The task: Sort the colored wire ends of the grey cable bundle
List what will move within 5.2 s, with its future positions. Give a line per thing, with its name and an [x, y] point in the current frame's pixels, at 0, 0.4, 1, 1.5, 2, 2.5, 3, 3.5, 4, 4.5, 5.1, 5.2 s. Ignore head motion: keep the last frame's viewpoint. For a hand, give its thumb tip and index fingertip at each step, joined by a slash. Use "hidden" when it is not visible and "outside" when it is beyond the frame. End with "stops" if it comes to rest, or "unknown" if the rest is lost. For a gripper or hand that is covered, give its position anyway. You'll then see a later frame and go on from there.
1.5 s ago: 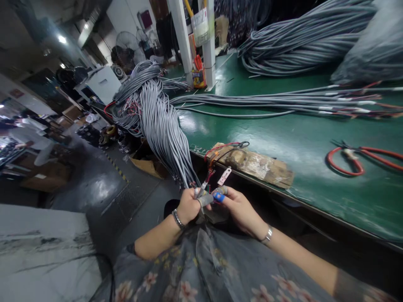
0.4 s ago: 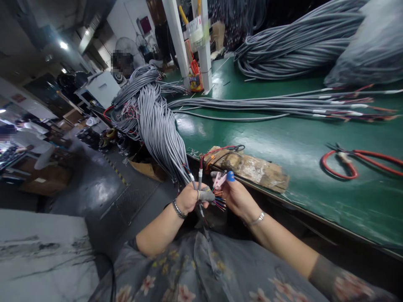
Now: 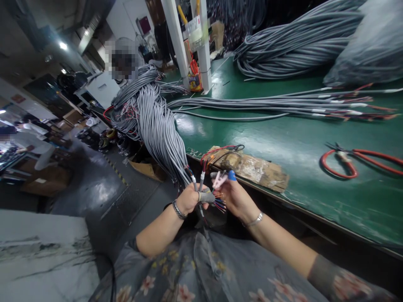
left hand: [217, 196]/[210, 202] [215, 196]/[208, 207] [216, 195]/[210, 204] [213, 197]/[207, 208] [215, 190]/[211, 202] [217, 193]/[211, 207] [211, 191]/[209, 204] [212, 191]/[209, 205] [213, 191]/[210, 205] [213, 190]/[210, 204] [217, 201]/[209, 211] [216, 198]/[210, 208]
right hand: [230, 172]/[216, 178] [223, 173]/[215, 178] [225, 171]/[215, 179] [223, 174]/[214, 177] [226, 175]/[221, 184] [228, 174]/[215, 177] [225, 175]/[216, 177] [225, 175]/[216, 177] [225, 175]/[214, 178] [224, 176]/[213, 180] [210, 197]/[212, 198] [211, 194]/[214, 197]

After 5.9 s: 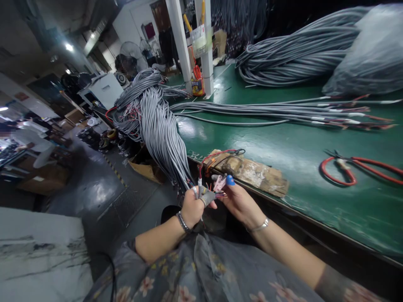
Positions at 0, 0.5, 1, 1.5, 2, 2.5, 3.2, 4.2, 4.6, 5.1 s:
bunch of grey cables with colored wire ends: [200, 191] [200, 195] [204, 204] [195, 195] [206, 192] [201, 197] [197, 195] [201, 191] [203, 191] [202, 195]
left hand: [214, 192]/[213, 204] [215, 195]/[211, 207] [216, 211]/[211, 215] [211, 197]/[207, 207] [223, 197]/[216, 209] [216, 200]/[211, 210] [211, 197]/[209, 210] [219, 196]/[213, 208] [220, 197]/[213, 208] [218, 202]/[210, 214]
right hand: [226, 176]/[217, 183] [224, 189]/[213, 194] [207, 204]/[210, 205] [230, 190]/[217, 193] [225, 178]/[217, 187] [221, 200]/[217, 202] [222, 194]/[218, 201] [226, 179]/[218, 184] [226, 180]/[217, 184] [229, 177]/[217, 182]

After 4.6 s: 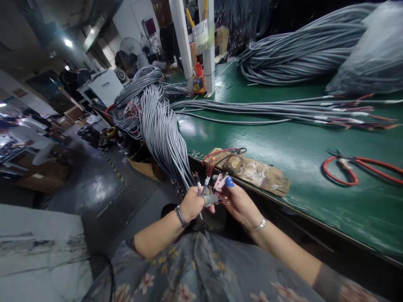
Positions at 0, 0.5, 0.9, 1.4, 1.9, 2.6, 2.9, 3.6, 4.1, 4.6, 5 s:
bunch of grey cables with colored wire ends: [203, 190] [203, 194] [198, 190] [201, 189] [205, 196] [200, 194] [205, 203] [196, 196] [192, 194] [194, 194] [190, 193]
left hand: [221, 196]/[213, 207] [218, 201]/[210, 212] [215, 195]/[211, 208] [217, 191]/[212, 206] [215, 200]/[209, 211] [215, 199]/[210, 210] [215, 208]/[210, 214] [212, 204]/[207, 212] [209, 196]/[206, 209] [211, 196]/[206, 209] [209, 195]/[208, 205]
right hand: [227, 179]/[218, 183] [230, 176]/[217, 180] [226, 177]/[218, 183] [228, 174]/[215, 182] [220, 190]/[214, 195] [216, 202]/[215, 201] [211, 195]/[213, 198] [207, 199]/[209, 202] [207, 192]/[209, 196] [206, 190]/[208, 196] [229, 183]/[218, 188]

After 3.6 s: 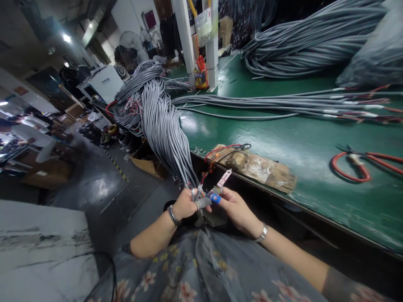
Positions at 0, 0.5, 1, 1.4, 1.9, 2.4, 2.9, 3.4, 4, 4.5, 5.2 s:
left hand: [215, 201]/[210, 209] [212, 192]/[208, 206] [214, 192]/[209, 205] [212, 192]/[210, 202] [222, 189]/[218, 200] [222, 192]/[216, 203] [220, 190]/[217, 203] [218, 192]/[214, 203] [218, 187]/[216, 199] stops
right hand: [210, 196]/[212, 198] [210, 189]/[211, 193] [209, 187]/[210, 193] [232, 179]/[220, 184] [232, 174]/[220, 182] [236, 171]/[220, 176] [231, 173]/[220, 178] [234, 171]/[219, 177] [228, 174]/[222, 180] [234, 174]/[226, 186] [233, 172]/[220, 174]

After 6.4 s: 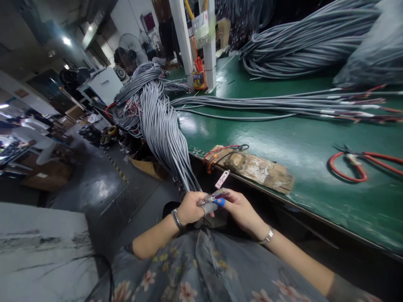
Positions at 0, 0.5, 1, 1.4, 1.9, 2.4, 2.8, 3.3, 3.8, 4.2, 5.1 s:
bunch of grey cables with colored wire ends: [205, 200] [197, 189] [202, 188] [200, 189] [203, 195] [199, 187] [199, 188] [198, 190] [194, 201] [207, 221] [203, 221]
left hand: [222, 205]/[214, 213] [215, 191]/[214, 202] [220, 191]/[216, 201] [218, 193]/[213, 204] [219, 199]/[212, 210] [215, 187]/[213, 198] [216, 188]/[214, 199] [214, 193]/[211, 204] [210, 205]/[213, 198] [215, 214]/[220, 212] [216, 221]/[216, 199]
right hand: [214, 199]/[214, 199] [227, 178]/[218, 184] [230, 172]/[219, 181] [235, 175]/[218, 183] [215, 194]/[217, 199] [229, 171]/[217, 176] [230, 173]/[214, 178] [236, 173]/[218, 177] [232, 201]/[225, 199] [213, 232]/[206, 228] [209, 227]/[205, 221]

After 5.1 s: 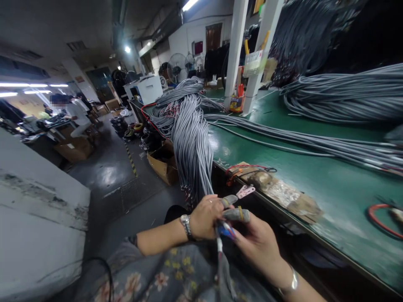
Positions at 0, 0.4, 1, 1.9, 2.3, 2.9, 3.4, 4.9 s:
bunch of grey cables with colored wire ends: [217, 220] [220, 209] [218, 210] [214, 215] [212, 216] [232, 228] [213, 208] [215, 206]
single grey cable with white sleeve: hidden hidden hidden [184, 181] [176, 185] hidden hidden hidden
left hand: [228, 227]/[234, 206] [229, 210]/[230, 201] [221, 215]/[223, 199] [175, 234]/[182, 229] [175, 204]/[186, 207] [235, 233]/[239, 223] [232, 218]/[222, 222] [236, 214]/[226, 223]
right hand: [226, 223]/[223, 218] [224, 220]/[223, 212] [232, 214]/[227, 213] [222, 217]/[222, 224] [222, 220]/[229, 232] [242, 232]/[239, 230] [227, 205]/[229, 213] [229, 206]/[228, 211]

